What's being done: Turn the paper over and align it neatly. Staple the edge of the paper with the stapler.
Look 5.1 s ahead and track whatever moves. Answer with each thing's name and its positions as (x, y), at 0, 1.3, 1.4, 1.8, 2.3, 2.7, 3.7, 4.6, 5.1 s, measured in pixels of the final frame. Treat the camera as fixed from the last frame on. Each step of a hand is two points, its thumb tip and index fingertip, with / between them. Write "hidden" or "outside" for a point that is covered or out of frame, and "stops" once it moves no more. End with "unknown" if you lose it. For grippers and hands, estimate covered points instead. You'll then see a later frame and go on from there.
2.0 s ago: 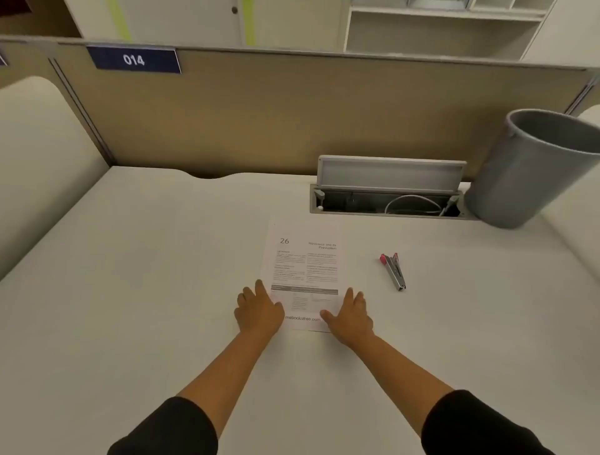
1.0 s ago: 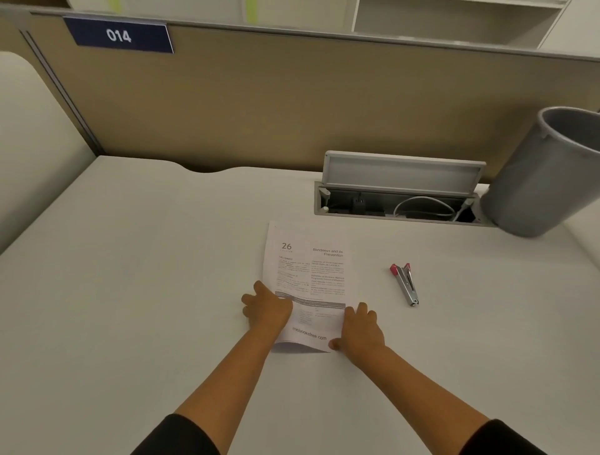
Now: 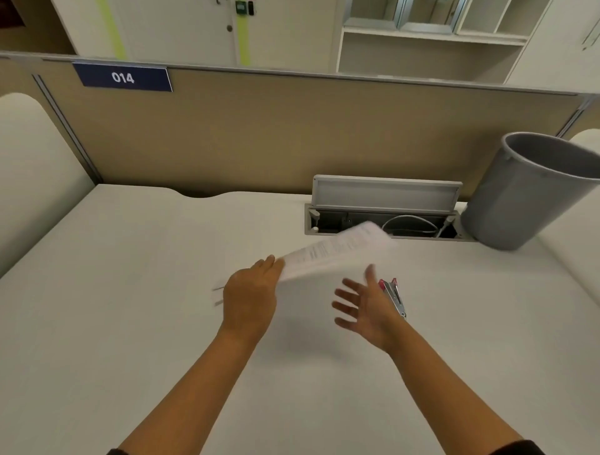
printed paper sheets: (311, 258) (283, 351) (286, 344) (295, 353) (298, 357) (298, 347) (306, 337) (332, 339) (334, 341)
silver and pink stapler: (395, 296) (395, 296) (395, 296) (395, 296) (400, 299) (397, 296) (428, 367) (372, 394) (359, 424)
left hand: (260, 288)/(273, 266) (346, 442)/(344, 389) (348, 422)/(343, 374) (357, 390)/(344, 346) (359, 384)/(346, 347) (357, 381)/(343, 342) (331, 386)/(338, 369) (334, 420)/(331, 357) (334, 436)/(329, 377)
right hand: (365, 266)/(338, 282) (370, 394)/(365, 398) (369, 385)/(371, 392) (374, 379)/(392, 394) (392, 310)/(410, 308) (410, 307)/(411, 311) (410, 349)/(381, 322) (368, 401)/(361, 388) (356, 428)/(346, 415)

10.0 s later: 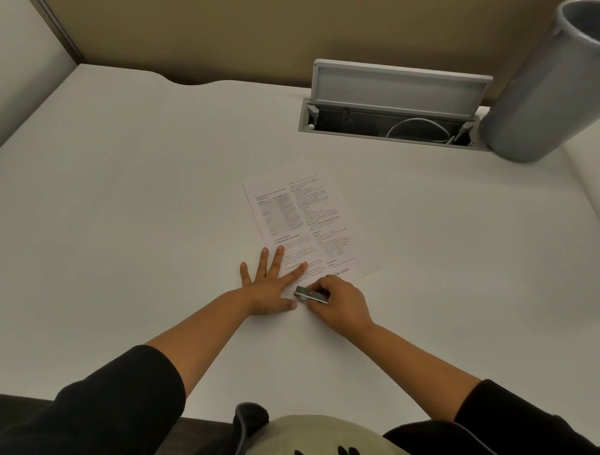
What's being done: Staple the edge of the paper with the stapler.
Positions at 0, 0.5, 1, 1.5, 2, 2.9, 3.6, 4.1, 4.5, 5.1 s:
printed paper sheets: (308, 228) (293, 225) (241, 269) (251, 289) (253, 285) stops
silver and pink stapler: (314, 296) (337, 284) (368, 270) (364, 259) (346, 251) (355, 249) (343, 247) (365, 256) (344, 254) (348, 254)
left hand: (296, 305)/(302, 261) (303, 300)/(291, 254) (313, 253)/(309, 235) (318, 250)/(319, 223) (331, 261)/(324, 223) stops
right hand: (307, 298)/(308, 293) (328, 289)/(329, 284) (361, 275)/(361, 267) (360, 263)/(359, 258) (344, 254)/(345, 250) (351, 246)/(355, 246) (340, 245)/(344, 248) (363, 247)/(363, 251) (344, 256)/(345, 253) (345, 256)/(346, 251)

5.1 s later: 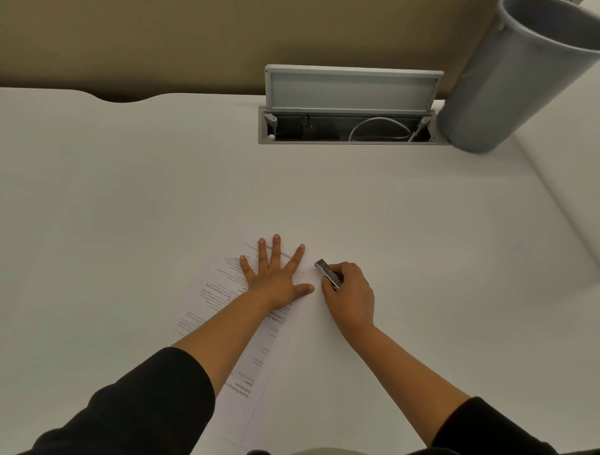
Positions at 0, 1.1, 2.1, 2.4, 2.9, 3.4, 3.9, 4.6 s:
printed paper sheets: (236, 326) (235, 327) (235, 270) stops
silver and pink stapler: (330, 275) (319, 271) (333, 307) (329, 309) (317, 309) (328, 305) (325, 308) (323, 304)
left hand: (314, 286)/(300, 244) (313, 286)/(299, 246) (297, 312)/(302, 266) (296, 320)/(302, 270) (300, 322)/(305, 273) (298, 322)/(304, 271) (297, 323)/(304, 273) (303, 324)/(306, 270)
right hand: (327, 278)/(327, 272) (320, 273)/(320, 269) (331, 312)/(327, 304) (324, 313)/(321, 306) (311, 318)/(311, 311) (323, 312)/(321, 306) (320, 316)/(316, 309) (321, 313)/(314, 307)

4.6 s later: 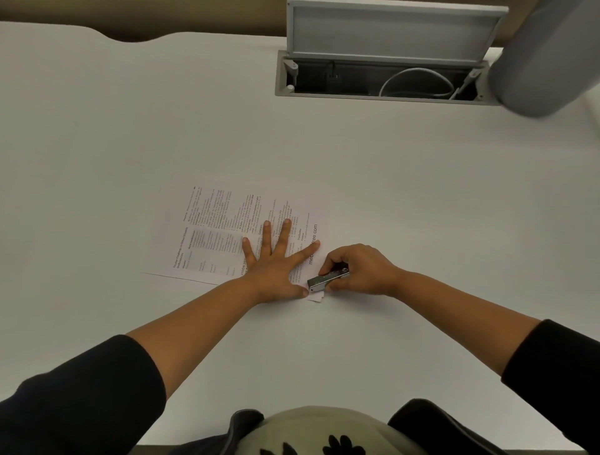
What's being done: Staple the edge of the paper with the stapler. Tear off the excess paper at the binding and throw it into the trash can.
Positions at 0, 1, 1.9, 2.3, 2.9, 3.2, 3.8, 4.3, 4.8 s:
printed paper sheets: (238, 235) (238, 237) (241, 238) (236, 255) (236, 259) (233, 262) (256, 296) (259, 292) (258, 286)
silver and pink stapler: (329, 278) (333, 279) (364, 256) (384, 257) (395, 269) stops
left hand: (308, 294)/(316, 240) (307, 297)/(317, 241) (305, 297)/(315, 239) (314, 279)/(295, 229) (310, 300)/(292, 244) (313, 308)/(292, 247) (314, 258)/(316, 257) (325, 261)/(332, 256) (323, 247)/(327, 248)
right hand: (327, 286)/(321, 279) (328, 287)/(324, 278) (357, 248)/(359, 245) (376, 263)/(382, 241) (330, 268)/(328, 274) (313, 275)/(315, 278) (336, 259)/(335, 260) (331, 255)/(328, 262) (332, 255)/(331, 260)

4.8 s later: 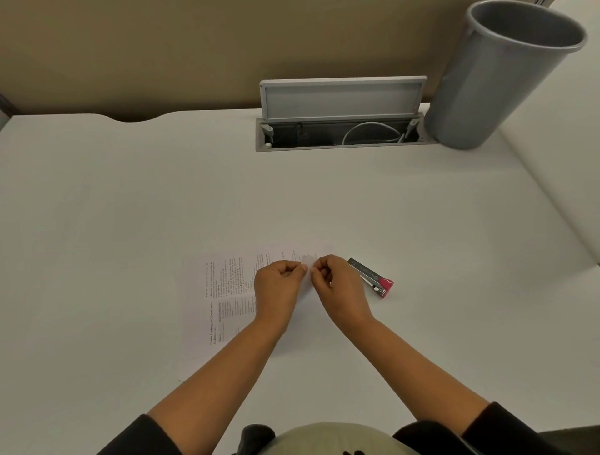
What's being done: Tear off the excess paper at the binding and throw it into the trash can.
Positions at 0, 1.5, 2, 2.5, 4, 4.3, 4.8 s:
printed paper sheets: (251, 298) (238, 250) (243, 251) stops
left hand: (305, 262)/(308, 263) (289, 265)/(291, 267) (289, 291)/(290, 278) (282, 287)/(285, 277) (463, 154)/(466, 149) (451, 151)/(452, 146) (450, 157)/(451, 151)
right hand: (313, 269)/(312, 273) (334, 265)/(336, 271) (351, 260)/(351, 262) (330, 284)/(331, 289) outside/(555, 6) outside/(541, 6) (557, 5)/(550, 12)

